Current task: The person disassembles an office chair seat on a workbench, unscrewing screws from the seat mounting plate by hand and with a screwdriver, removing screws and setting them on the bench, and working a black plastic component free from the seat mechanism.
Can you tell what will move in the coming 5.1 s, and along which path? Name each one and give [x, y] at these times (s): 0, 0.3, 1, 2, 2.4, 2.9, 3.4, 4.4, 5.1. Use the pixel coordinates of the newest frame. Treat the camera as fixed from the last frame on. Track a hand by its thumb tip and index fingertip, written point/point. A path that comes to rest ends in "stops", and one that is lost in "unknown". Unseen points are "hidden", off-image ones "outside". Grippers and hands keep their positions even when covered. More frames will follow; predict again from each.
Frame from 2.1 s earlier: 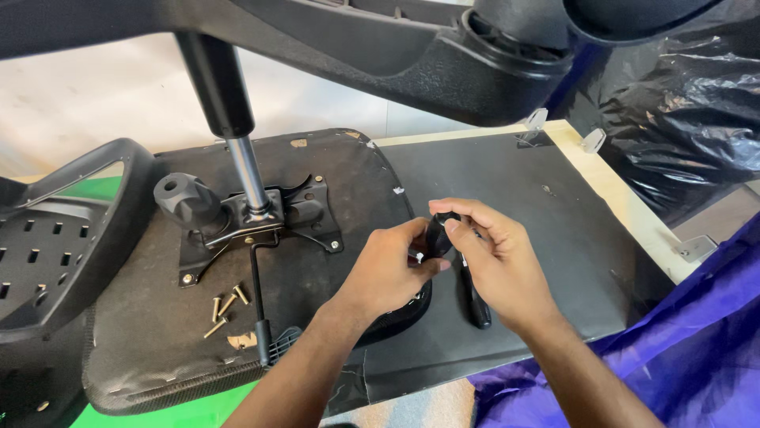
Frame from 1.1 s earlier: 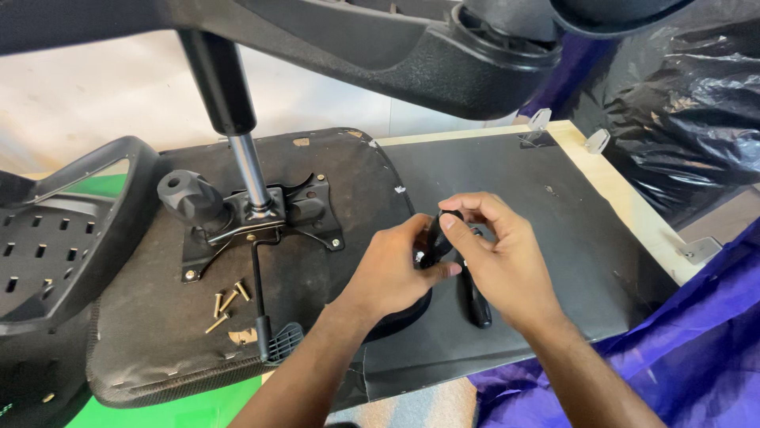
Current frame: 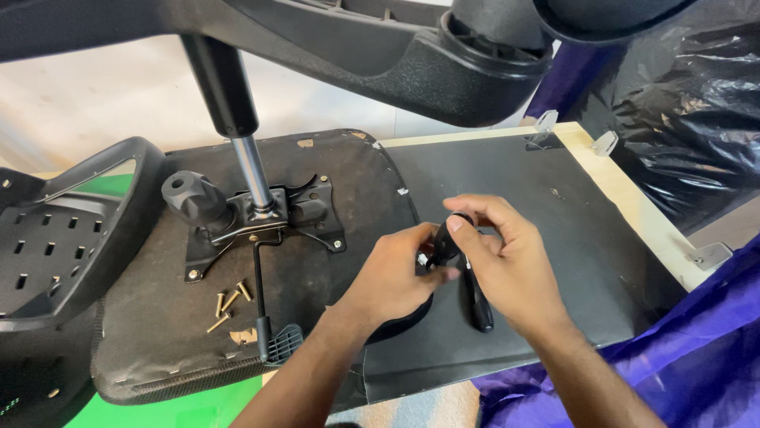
left hand: [453, 277]/[443, 244] [450, 270]/[433, 250] [454, 274]/[437, 251] [454, 273]/[434, 254] [451, 269]/[435, 252] [450, 273]/[430, 258] [448, 276]/[434, 259] [447, 273]/[433, 260] [453, 268]/[433, 253]
right hand: [456, 226]/[448, 208] [452, 228]/[447, 216] [450, 228]/[443, 211] [448, 230]/[434, 214] [449, 230]/[451, 213] [451, 231]/[447, 207] [451, 229]/[445, 211] [446, 229]/[439, 216] [446, 224]/[437, 210]

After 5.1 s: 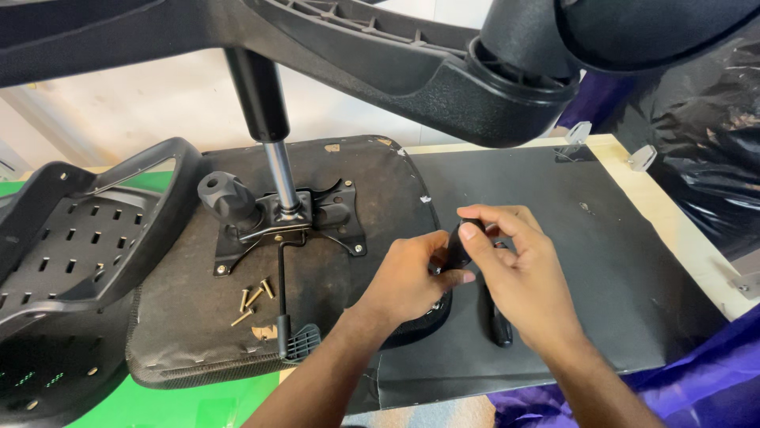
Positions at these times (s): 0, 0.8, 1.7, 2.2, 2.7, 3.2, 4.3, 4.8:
right hand: [469, 233]/[461, 218] [473, 233]/[466, 219] [474, 236]/[461, 220] [480, 233]/[478, 214] [478, 234]/[471, 217] [478, 232]/[474, 218] [474, 234]/[464, 213] [470, 235]/[468, 225]

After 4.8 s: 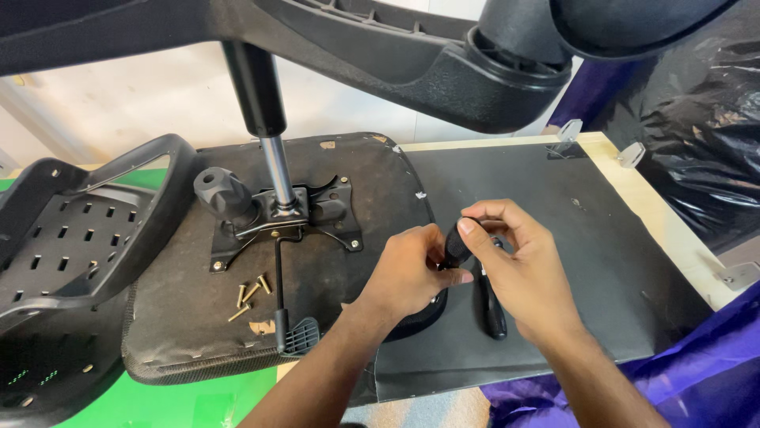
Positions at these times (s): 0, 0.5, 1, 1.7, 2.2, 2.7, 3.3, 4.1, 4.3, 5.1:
right hand: [465, 229]/[463, 219] [470, 229]/[472, 213] [475, 228]/[463, 212] [470, 225]/[465, 213] [474, 221]/[468, 204] [468, 224]/[458, 208] [466, 224]/[463, 208] [471, 226]/[463, 204] [461, 226]/[452, 204] [471, 221]/[460, 207]

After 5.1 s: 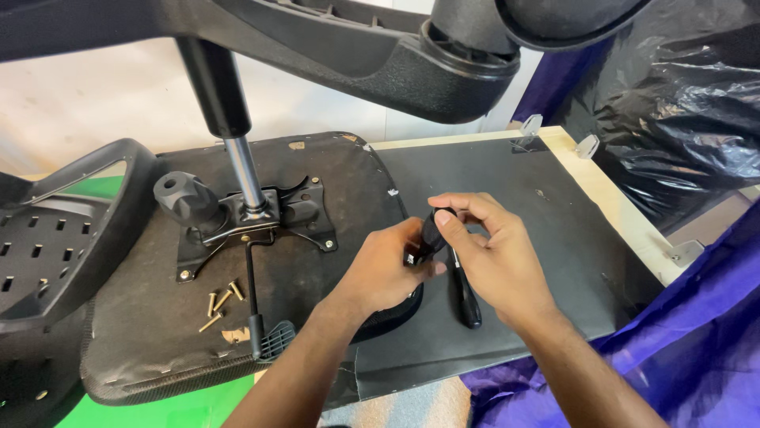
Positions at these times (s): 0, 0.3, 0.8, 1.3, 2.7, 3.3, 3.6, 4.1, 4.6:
right hand: [442, 218]/[431, 204] [441, 216]/[440, 205] [438, 217]/[424, 206] [435, 218]/[429, 209] [427, 219]/[430, 207] [434, 218]/[425, 204] [432, 218]/[423, 203] [431, 224]/[428, 205] [437, 218]/[429, 206]

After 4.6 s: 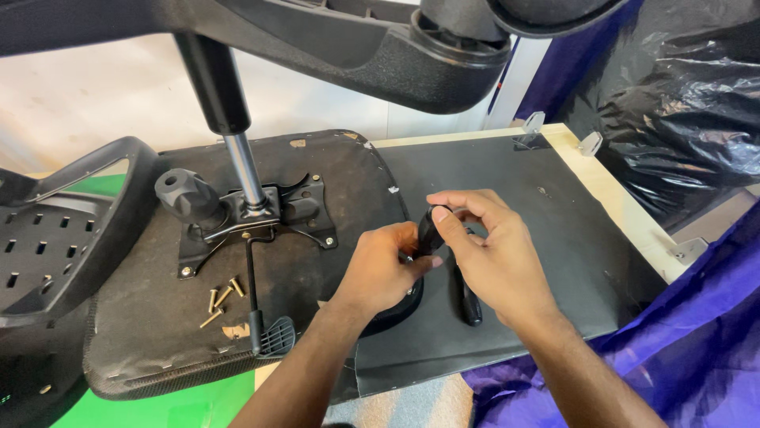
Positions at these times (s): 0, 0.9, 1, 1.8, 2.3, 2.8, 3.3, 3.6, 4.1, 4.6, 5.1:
left hand: [437, 265]/[427, 252] [439, 264]/[423, 253] [442, 265]/[421, 255] [437, 263]/[429, 250] [437, 265]/[435, 239] [438, 267]/[428, 248] [440, 268]/[422, 247] [437, 265]/[419, 252] [438, 265]/[427, 252] [441, 269]/[433, 250] [440, 272]/[418, 251]

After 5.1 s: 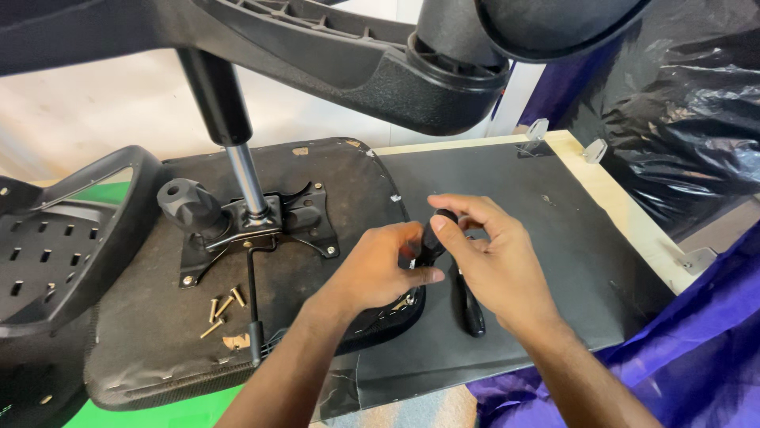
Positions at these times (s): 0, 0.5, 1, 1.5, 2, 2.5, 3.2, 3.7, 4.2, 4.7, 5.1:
left hand: [438, 280]/[416, 259] [427, 275]/[399, 258] [427, 277]/[410, 259] [431, 274]/[415, 258] [430, 271]/[421, 252] [433, 272]/[420, 256] [435, 271]/[420, 255] [436, 270]/[432, 251] [437, 275]/[434, 256] [444, 275]/[431, 250] [442, 272]/[421, 259]
right hand: [438, 225]/[434, 201] [425, 227]/[424, 209] [425, 226]/[432, 203] [422, 227]/[414, 207] [431, 226]/[427, 210] [436, 227]/[434, 195] [437, 224]/[435, 196] [442, 230]/[433, 207] [438, 228]/[435, 200] [436, 227]/[425, 208] [433, 227]/[427, 212]

